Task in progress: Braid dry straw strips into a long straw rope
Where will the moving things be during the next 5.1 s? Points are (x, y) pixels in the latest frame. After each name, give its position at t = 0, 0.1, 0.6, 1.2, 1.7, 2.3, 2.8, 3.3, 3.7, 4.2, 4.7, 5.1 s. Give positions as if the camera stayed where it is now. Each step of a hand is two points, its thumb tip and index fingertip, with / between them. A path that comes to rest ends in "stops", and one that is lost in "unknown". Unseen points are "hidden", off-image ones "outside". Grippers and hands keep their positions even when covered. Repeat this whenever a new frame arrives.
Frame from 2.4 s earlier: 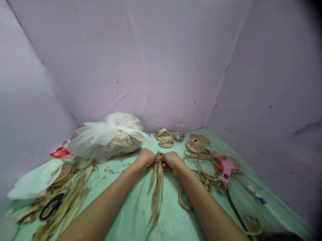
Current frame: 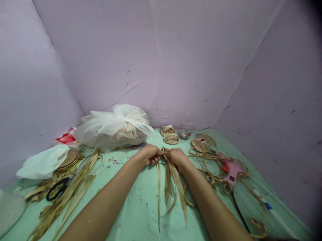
long straw strip: hidden hidden hidden hidden hidden (149, 170) (143, 174) (142, 173) (146, 172) (148, 176) (150, 175) hidden
left hand: (164, 155)/(160, 156) (164, 156)/(160, 156) (164, 157)/(160, 156) (163, 155)/(162, 156) (168, 168)/(167, 169) (159, 159)/(156, 157) (151, 154)/(149, 156) (153, 155)/(151, 158) (155, 152)/(154, 154) (157, 155)/(157, 158) (155, 154)/(157, 156) (141, 151)/(139, 151)

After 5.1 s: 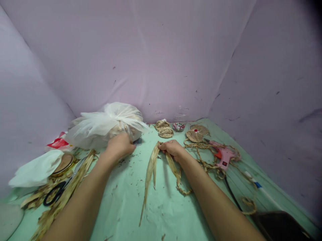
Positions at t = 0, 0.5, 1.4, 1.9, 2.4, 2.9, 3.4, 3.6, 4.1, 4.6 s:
short straw strip: hidden (142, 163) (144, 170) (161, 167) (168, 169) hidden hidden hidden hidden hidden
left hand: (136, 148)/(133, 149) (148, 144)/(145, 145) (157, 150)/(153, 149) (159, 149)/(159, 148) (158, 149)/(160, 149) (159, 151)/(157, 152) stops
right hand: (158, 148)/(163, 149) (159, 148)/(162, 150) (159, 148)/(161, 149) (160, 149)/(160, 149) (161, 149)/(161, 149) (160, 148)/(161, 149) (162, 150)/(162, 152) (162, 150)/(161, 153) (164, 150)/(166, 153) (165, 151)/(165, 154)

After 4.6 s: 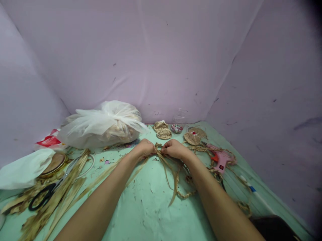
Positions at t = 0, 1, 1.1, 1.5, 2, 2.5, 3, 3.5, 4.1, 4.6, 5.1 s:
left hand: (156, 152)/(154, 152) (156, 150)/(153, 149) (157, 149)/(152, 149) (156, 152)/(153, 151) (157, 152)/(153, 150) (158, 152)/(152, 151) (154, 152)/(151, 150) (154, 152)/(151, 151) (153, 154)/(153, 154) (153, 156)/(152, 154) (162, 164)/(162, 163)
right hand: (163, 153)/(163, 156) (159, 151)/(159, 152) (159, 151)/(159, 152) (160, 152)/(160, 153) (160, 151)/(159, 152) (161, 150)/(164, 152) (154, 156)/(154, 154) (158, 155)/(158, 156) stops

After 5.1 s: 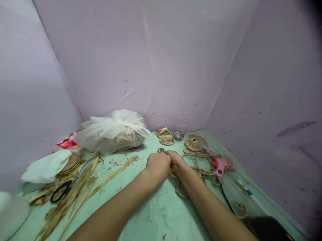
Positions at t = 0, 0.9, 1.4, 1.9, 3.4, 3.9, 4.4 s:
left hand: (165, 165)/(165, 164) (159, 158)/(157, 157) unknown

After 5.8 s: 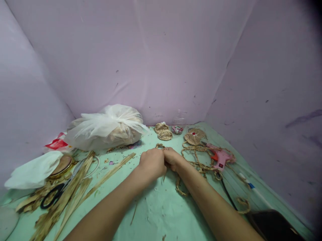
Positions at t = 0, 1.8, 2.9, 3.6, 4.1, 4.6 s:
braided straw rope with loose ends: (160, 148) (156, 152) (160, 149) (157, 152) (157, 148) (156, 153)
right hand: (158, 157)/(159, 156) (157, 154)/(157, 156) (158, 158)/(161, 156) (161, 160)/(158, 162) (155, 165)/(153, 164) (157, 156)/(158, 159)

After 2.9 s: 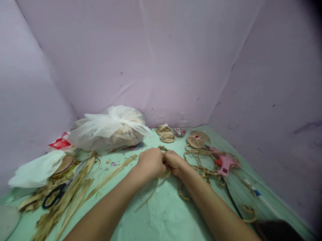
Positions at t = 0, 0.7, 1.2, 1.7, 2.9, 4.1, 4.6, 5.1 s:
braided straw rope with loose ends: (163, 151) (159, 155) (159, 150) (158, 156) (158, 157) (158, 159) (158, 158) (160, 153)
left hand: (164, 166)/(164, 164) (156, 163)/(155, 163) (156, 160)/(153, 159) (158, 161)/(153, 160) (157, 156)/(156, 160) (157, 166)/(152, 164) (157, 168)/(155, 169) (162, 176)/(162, 173)
right hand: (160, 161)/(163, 159) (163, 163)/(161, 164) (157, 168)/(155, 166) (159, 159)/(160, 161) (158, 160)/(160, 161) (162, 168)/(164, 171) (159, 166)/(161, 168) (162, 167)/(164, 165)

